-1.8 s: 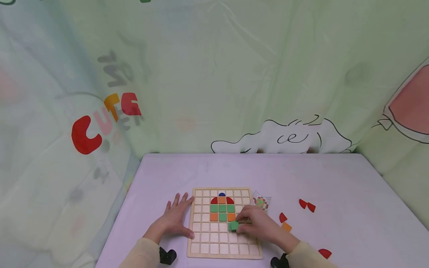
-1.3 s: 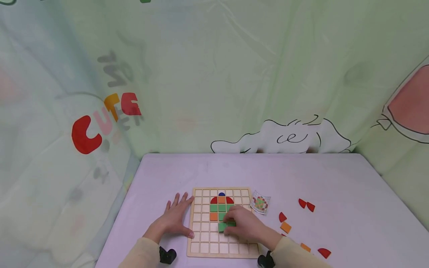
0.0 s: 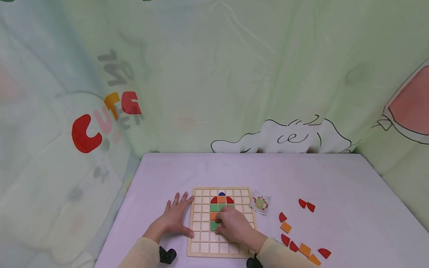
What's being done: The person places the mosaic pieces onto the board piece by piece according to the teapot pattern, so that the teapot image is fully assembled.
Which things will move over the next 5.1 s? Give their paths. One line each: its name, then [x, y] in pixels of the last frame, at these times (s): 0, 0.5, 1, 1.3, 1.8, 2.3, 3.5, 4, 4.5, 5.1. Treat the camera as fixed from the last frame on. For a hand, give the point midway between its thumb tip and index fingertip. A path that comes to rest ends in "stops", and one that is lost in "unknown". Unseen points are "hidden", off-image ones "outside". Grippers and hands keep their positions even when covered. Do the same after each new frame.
right hand: [225, 228] [225, 227] [235, 222] [260, 208] [281, 200] [281, 200] [284, 195] [308, 210] [320, 244] outside

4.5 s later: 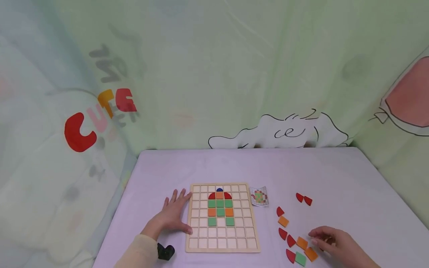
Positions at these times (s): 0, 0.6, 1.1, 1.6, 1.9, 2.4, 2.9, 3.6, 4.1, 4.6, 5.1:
green square tile: [300, 258] [300, 258] [301, 259] [303, 255] [289, 243] [253, 232] [233, 233] [223, 232] stops
right hand: [317, 237] [309, 262] [309, 261] [311, 256] [299, 245] [263, 235] [243, 235] [234, 234] [233, 234] [235, 233] [276, 226]

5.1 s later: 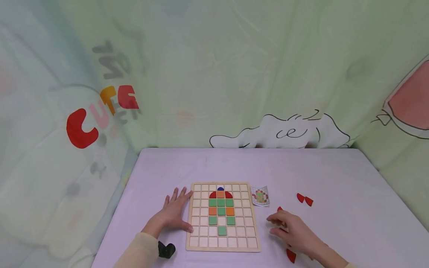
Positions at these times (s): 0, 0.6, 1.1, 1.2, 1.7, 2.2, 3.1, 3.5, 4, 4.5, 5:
orange square tile: [302, 243] [302, 243] [303, 241] [304, 241] [304, 240] [296, 233] [240, 231] [233, 232] stops
right hand: [276, 226] [313, 238] [311, 243] [312, 243] [314, 243] [305, 234] [251, 233] [244, 232] [243, 232] [244, 231] [257, 229]

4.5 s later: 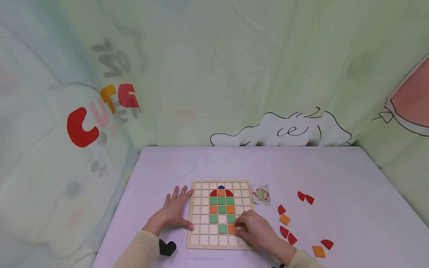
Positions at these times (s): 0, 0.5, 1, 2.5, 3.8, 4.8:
orange square tile: [318, 252] [318, 252] [318, 252] [319, 250] [238, 229] [216, 229]
right hand: [245, 230] [258, 228] [306, 230] [330, 253] [249, 230] [227, 231]

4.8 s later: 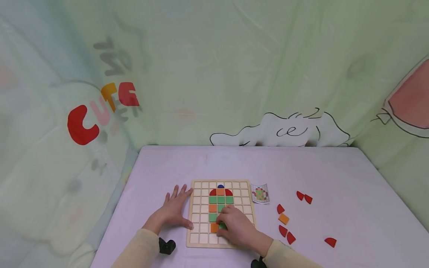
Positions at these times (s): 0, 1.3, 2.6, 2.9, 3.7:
orange square tile: [284, 219] [284, 219] [284, 219] [284, 218] [274, 217]
right hand: [226, 230] [230, 228] [294, 221] [296, 219] [285, 219]

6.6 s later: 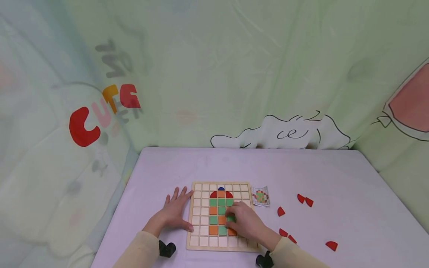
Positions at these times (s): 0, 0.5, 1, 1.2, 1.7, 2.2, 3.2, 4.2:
red quarter-circle tile: [281, 212] [281, 212] [281, 212] [281, 212] [281, 212] [282, 216] [280, 218] [246, 203]
right hand: [234, 221] [253, 218] [286, 213] [293, 212] [290, 212] [291, 218] [287, 219] [255, 202]

